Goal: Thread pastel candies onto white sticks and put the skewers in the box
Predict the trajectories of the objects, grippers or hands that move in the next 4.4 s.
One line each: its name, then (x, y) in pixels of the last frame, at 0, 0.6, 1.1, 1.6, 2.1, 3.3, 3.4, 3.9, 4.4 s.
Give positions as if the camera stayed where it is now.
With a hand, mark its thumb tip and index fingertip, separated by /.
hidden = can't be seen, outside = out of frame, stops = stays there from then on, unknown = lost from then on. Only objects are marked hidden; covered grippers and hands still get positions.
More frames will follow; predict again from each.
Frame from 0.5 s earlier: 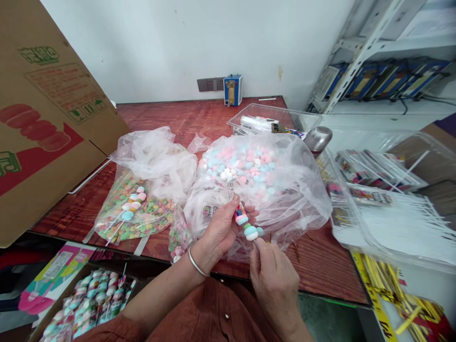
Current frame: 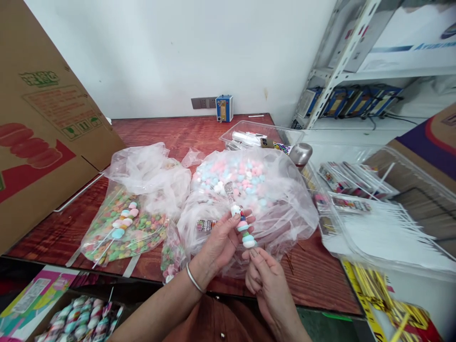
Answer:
pastel candy skewer with striped end candy: (243, 226) (239, 229) (241, 229) (241, 233) (240, 232) (239, 229) (238, 228) (241, 225) (234, 220)
printed clear candy wrapper: (234, 206) (224, 205) (228, 210) (225, 211) (227, 216) (228, 213) (228, 212) (236, 213) (226, 209)
left hand: (241, 215)/(243, 212) (233, 205)/(233, 202) (234, 204)/(237, 212) (232, 205)/(232, 205) (233, 206)/(234, 205) (228, 202)/(236, 210) (229, 203)/(235, 210) (246, 212)/(251, 222) (231, 200)/(236, 204)
right hand: (250, 249)/(244, 257) (255, 250)/(248, 260) (258, 256)/(254, 254) (257, 255)/(253, 271) (253, 260)/(248, 259) (254, 252)/(249, 271) (252, 254)/(248, 263) (248, 240)/(246, 258) (254, 259)/(250, 241)

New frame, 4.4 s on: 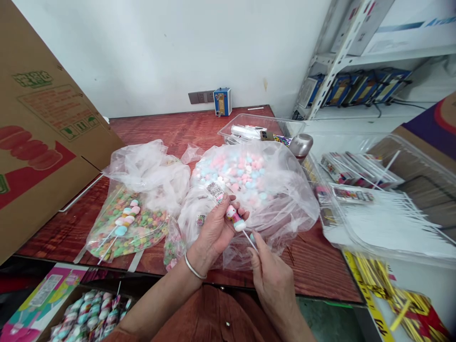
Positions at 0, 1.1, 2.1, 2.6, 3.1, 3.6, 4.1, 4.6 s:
pastel candy skewer with striped end candy: (233, 215) (234, 214) (251, 207) (254, 212) (252, 218) (265, 246) (295, 267) (307, 242)
printed clear candy wrapper: (225, 204) (230, 206) (249, 205) (253, 210) (251, 217) (264, 246) (295, 267) (308, 243)
left hand: (230, 195)/(235, 198) (231, 197)/(233, 200) (263, 226)/(267, 224) (265, 235)/(274, 231) (266, 246)/(273, 246) (256, 245)/(259, 252) (269, 259)/(276, 266) (281, 240)/(290, 242)
right hand: (254, 252)/(250, 235) (251, 248)/(248, 259) (263, 233)/(258, 238) (268, 235)/(260, 243) (264, 245)/(256, 259) (307, 241)/(301, 240) (323, 260)/(315, 266) (294, 262)/(289, 254)

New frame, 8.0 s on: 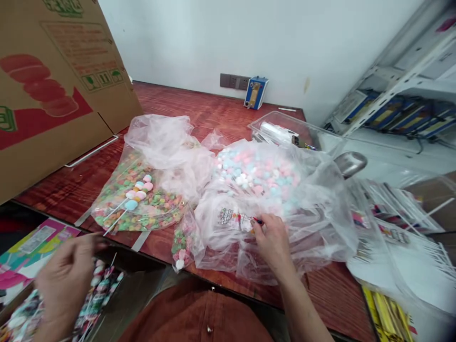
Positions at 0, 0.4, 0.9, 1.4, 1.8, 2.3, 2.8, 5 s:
printed clear candy wrapper: (239, 220) (258, 218) (276, 199) (290, 218) (276, 226) (273, 227) (241, 227) (237, 208)
right hand: (255, 222)/(253, 223) (277, 221)/(270, 224) (289, 207)/(282, 204) (308, 225)/(304, 228) (299, 231)/(291, 253) (292, 244)/(279, 232) (273, 245)/(263, 235) unknown

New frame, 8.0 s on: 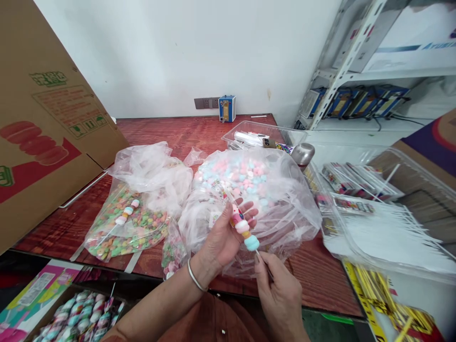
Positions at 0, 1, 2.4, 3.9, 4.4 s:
pastel candy skewer with blue end candy: (243, 227) (247, 227) (250, 237) (246, 230) (248, 231)
printed clear candy wrapper: (233, 206) (235, 206) (241, 220) (237, 213) (238, 213)
left hand: (233, 203)/(243, 201) (238, 207)/(243, 205) (235, 204)/(244, 214) (244, 209)/(247, 218) (246, 210)/(248, 218)
right hand: (259, 259)/(252, 259) (267, 250)/(257, 263) (264, 268)/(262, 266) (262, 257)/(258, 253) (266, 249)/(259, 266)

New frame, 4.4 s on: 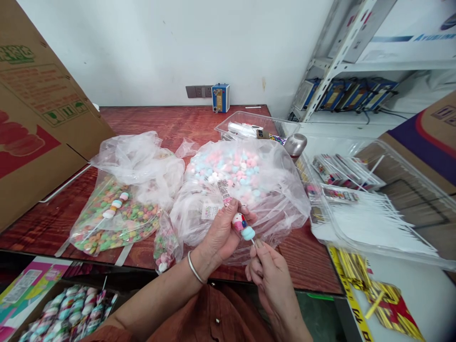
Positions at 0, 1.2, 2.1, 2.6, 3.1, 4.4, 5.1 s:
pastel candy skewer with blue end candy: (239, 220) (236, 215) (235, 212) (240, 217) (240, 221) (246, 212) (259, 193)
printed clear candy wrapper: (230, 203) (227, 200) (227, 198) (233, 207) (234, 207) (244, 205) (261, 194)
left hand: (238, 200)/(240, 208) (234, 196)/(236, 196) (236, 191)/(236, 192) (234, 195)/(243, 197) (234, 193)/(238, 196) (257, 209)/(258, 213) (257, 216)/(264, 215)
right hand: (257, 238)/(250, 254) (252, 242)/(241, 253) (246, 242)/(242, 252) (254, 240)/(247, 241) (252, 245)/(251, 264) (259, 232)/(250, 240) (258, 239)/(252, 253)

